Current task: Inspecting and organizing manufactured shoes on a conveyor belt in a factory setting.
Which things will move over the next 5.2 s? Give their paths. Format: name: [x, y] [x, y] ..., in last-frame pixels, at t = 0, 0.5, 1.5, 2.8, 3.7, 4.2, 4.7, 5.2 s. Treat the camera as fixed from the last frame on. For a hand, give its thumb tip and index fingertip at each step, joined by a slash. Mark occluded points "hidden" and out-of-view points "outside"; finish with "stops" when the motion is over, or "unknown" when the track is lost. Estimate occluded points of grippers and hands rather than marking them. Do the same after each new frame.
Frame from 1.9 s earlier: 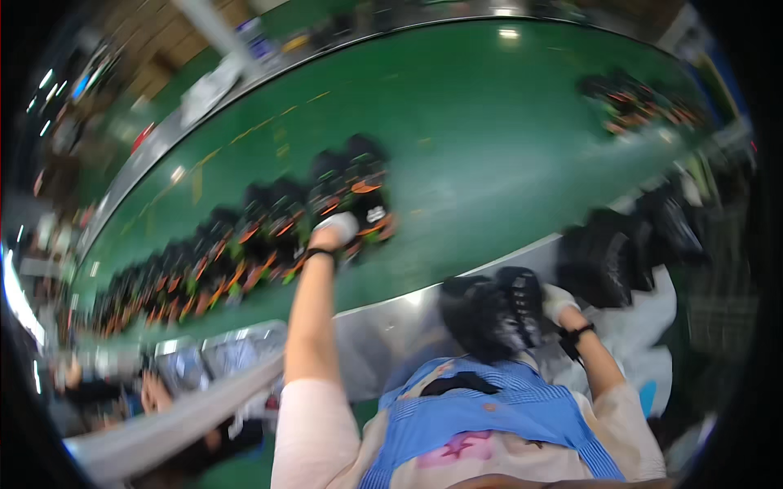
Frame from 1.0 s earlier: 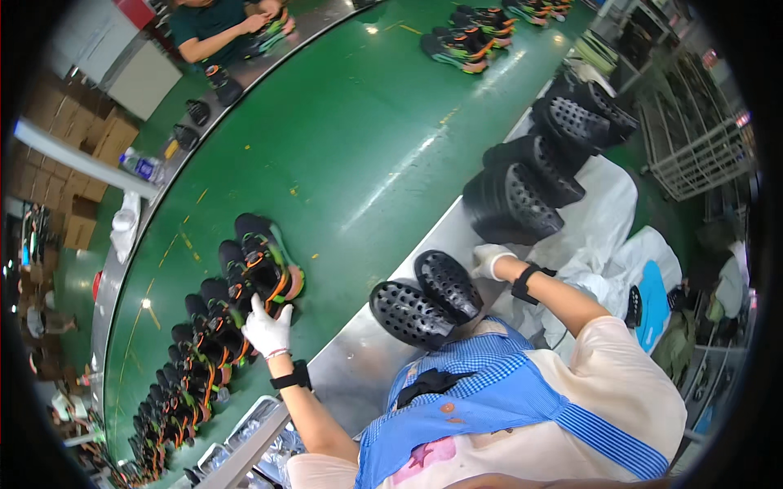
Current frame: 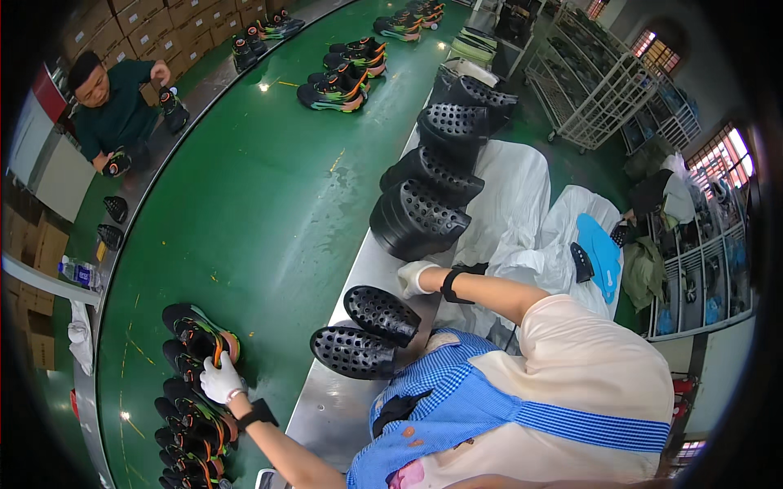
black perforated plastic shoe form: [581, 262] [581, 262] [581, 262] [581, 262] [579, 250] [517, 283] [481, 282] [477, 276]
black perforated plastic shoe form: [624, 232] [624, 232] [624, 232] [624, 232] [624, 232] [624, 232] [617, 234] [590, 197]
left hand: [224, 356]/[211, 361] [267, 371]/[242, 376] [304, 403]/[274, 390] [318, 337]/[292, 323] [353, 295]/[302, 279] [520, 294]/[500, 277] [477, 289]/[470, 277] [474, 281]/[466, 268]
right hand: [408, 297]/[404, 281] [407, 296]/[406, 282] [497, 376]/[495, 372] [465, 324]/[467, 322] [577, 262]/[578, 259] [549, 273]/[536, 262] [618, 243]/[620, 249] [598, 200]/[596, 193]

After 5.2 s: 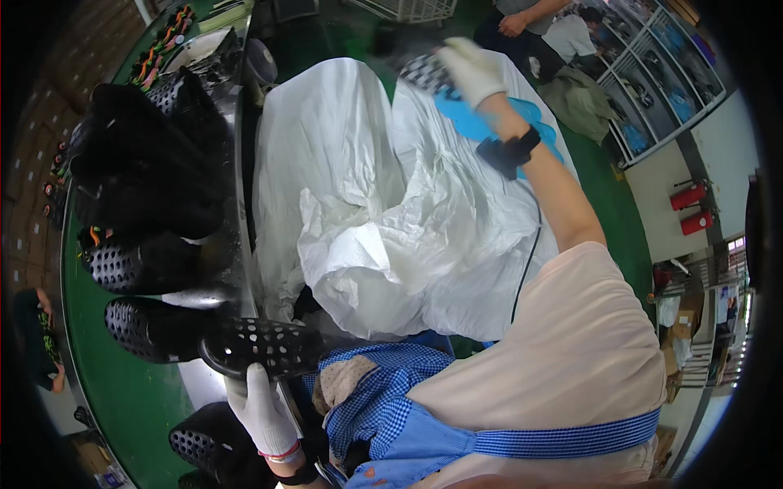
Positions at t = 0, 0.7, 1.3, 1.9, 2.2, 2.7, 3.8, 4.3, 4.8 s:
black perforated plastic shoe form: [261, 347] [274, 420] [303, 448] [247, 442] [243, 428] [246, 421] [228, 386] [235, 432] [227, 469]
black perforated plastic shoe form: [422, 66] [311, 367] [308, 394] [192, 417] [217, 369] [230, 363] hidden [218, 404] [177, 403]
left hand: [251, 366]/[244, 343] [257, 429]/[257, 412] [256, 464]/[257, 425] [231, 462]/[218, 442] [224, 455]/[218, 434] [214, 453]/[209, 427] [257, 422]/[176, 454] [235, 461]/[198, 451] outside/[191, 476]
right hand: [435, 61]/[428, 53] [255, 363]/[248, 361] [239, 421]/[246, 412] [270, 446]/[213, 406] [254, 389]/[227, 349] [256, 372]/[237, 338] [254, 349]/[229, 323] [249, 447]/[202, 363] [265, 443]/[208, 398]

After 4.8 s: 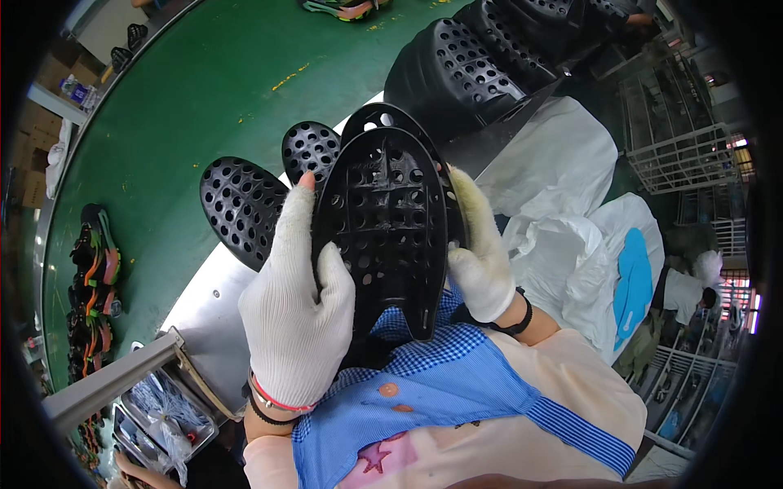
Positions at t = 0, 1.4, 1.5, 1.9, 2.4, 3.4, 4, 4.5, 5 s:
black perforated plastic shoe form: [382, 230] [289, 219] [282, 220] [287, 208] [216, 226] [233, 227] [323, 155] [327, 167] [313, 191]
black perforated plastic shoe form: [398, 128] [413, 203] [414, 203] [416, 181] [404, 151] [325, 184] hidden hidden hidden
left hand: [320, 255]/[301, 179] [243, 250]/[227, 179] [236, 244]/[220, 172] [237, 223]/[221, 159] [204, 248]/[182, 205] [189, 262]/[155, 210] [257, 235]/[197, 168] [298, 250]/[256, 200] [265, 260]/[237, 200]
right hand: [439, 256]/[441, 169] [470, 221]/[434, 181] [476, 218]/[432, 180] [484, 195]/[438, 162] [434, 221]/[450, 132] [364, 256]/[338, 171] [386, 191]/[372, 87] [354, 192]/[324, 175] [391, 234]/[375, 174]

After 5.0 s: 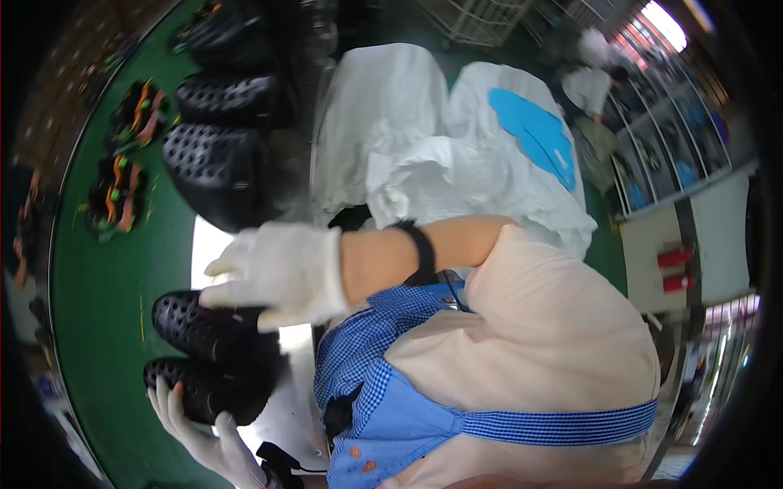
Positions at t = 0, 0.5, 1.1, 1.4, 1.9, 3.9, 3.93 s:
bunch of blue insoles: [533, 132] [533, 132] [528, 134] [537, 139] [552, 103] [500, 115] [500, 113]
left hand: [213, 404]/[168, 383] [165, 410]/[129, 386] [158, 361]/[127, 353] [155, 337]/[126, 329] [149, 338]/[124, 331] [124, 406]/[107, 396] [125, 404]/[107, 392]
right hand: [265, 317]/[214, 294] [555, 136]/[559, 124] [537, 134]/[543, 109] [546, 146]/[545, 132] [563, 99]/[567, 90] [509, 146]/[516, 138] [510, 142]/[515, 136]

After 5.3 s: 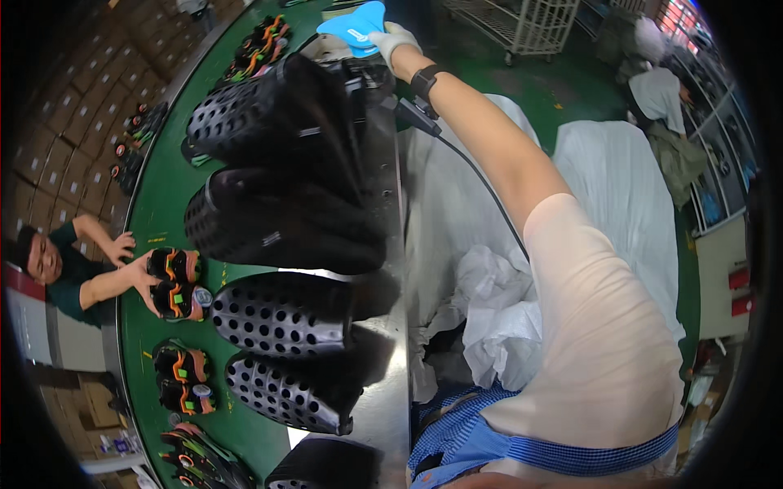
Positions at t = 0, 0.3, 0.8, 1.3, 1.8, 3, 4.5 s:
bunch of blue insoles: [355, 27] [340, 33] hidden hidden hidden hidden hidden
black, green and orange sneaker with tag: hidden hidden outside outside [221, 485] outside outside
black, green and orange sneaker: [210, 456] [210, 456] [210, 456] [210, 456] [210, 456] [210, 456] [241, 479]
left hand: [233, 482]/[219, 473] outside/[222, 486] outside outside [197, 465]/[193, 464] outside outside
right hand: [367, 35]/[385, 24] [348, 56]/[364, 65] unknown

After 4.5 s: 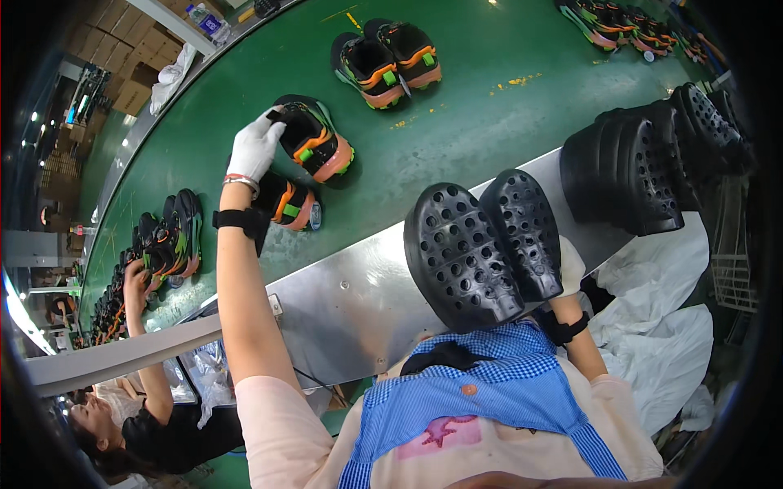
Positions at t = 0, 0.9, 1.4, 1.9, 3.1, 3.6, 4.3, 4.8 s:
black, green and orange sneaker with tag: [281, 199] [266, 196] [257, 193] [243, 189] [290, 174] stops
black, green and orange sneaker: [314, 138] [237, 164] stops
black, green and orange sneaker with tag: [366, 71] [366, 71] [366, 71] [366, 71] [366, 71] [332, 92] [345, 135] [315, 135]
left hand: [280, 124]/[279, 109] [248, 183]/[215, 176] [248, 231]/[252, 220] [237, 244]/[237, 227] [276, 185]/[267, 175] [321, 75]/[315, 62] [317, 90]/[323, 97] [295, 122]/[296, 107]

